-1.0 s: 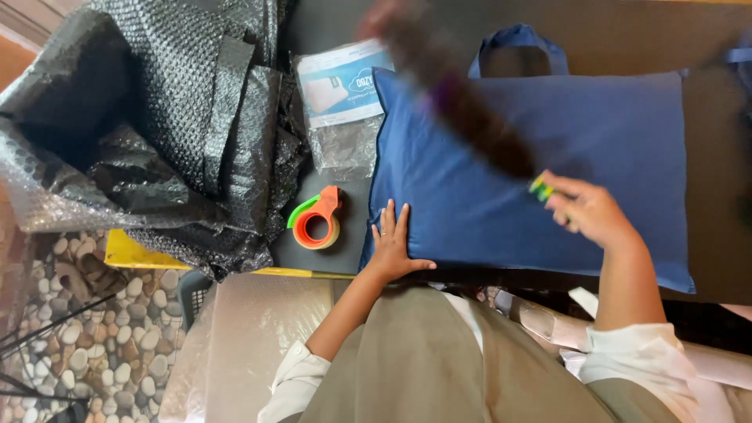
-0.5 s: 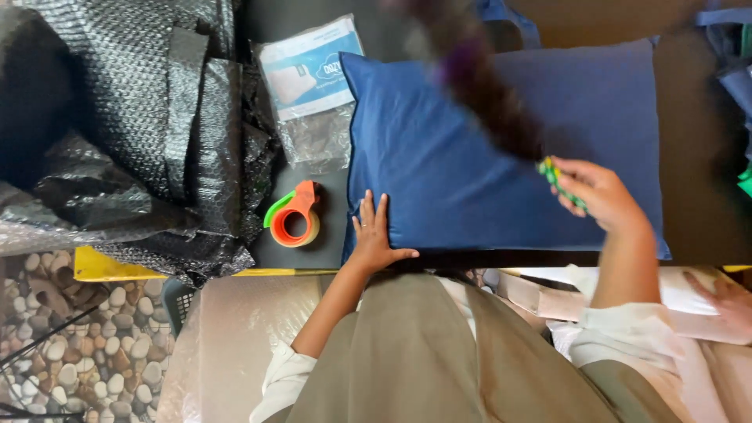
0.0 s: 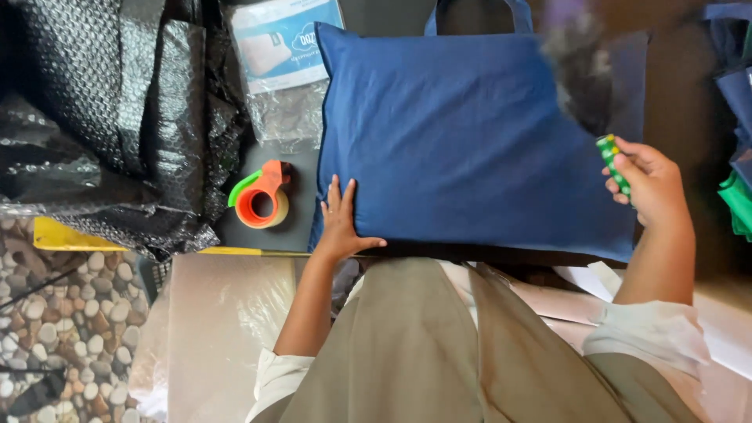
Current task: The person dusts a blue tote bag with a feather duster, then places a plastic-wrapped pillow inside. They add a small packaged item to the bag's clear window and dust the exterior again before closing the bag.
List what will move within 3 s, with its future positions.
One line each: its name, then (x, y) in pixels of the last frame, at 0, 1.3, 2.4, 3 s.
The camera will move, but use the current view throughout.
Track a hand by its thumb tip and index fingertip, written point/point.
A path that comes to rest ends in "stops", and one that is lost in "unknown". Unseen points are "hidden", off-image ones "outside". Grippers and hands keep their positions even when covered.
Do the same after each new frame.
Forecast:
feather duster with green and yellow handle: (583, 82) (556, 207) (500, 219) (627, 131)
left hand: (385, 246)/(351, 181) (386, 243)/(330, 182) (364, 242)/(327, 181) (362, 213)/(325, 177)
right hand: (611, 162)/(608, 147) (660, 236)/(642, 225) (589, 271)/(582, 257) (664, 227)/(670, 217)

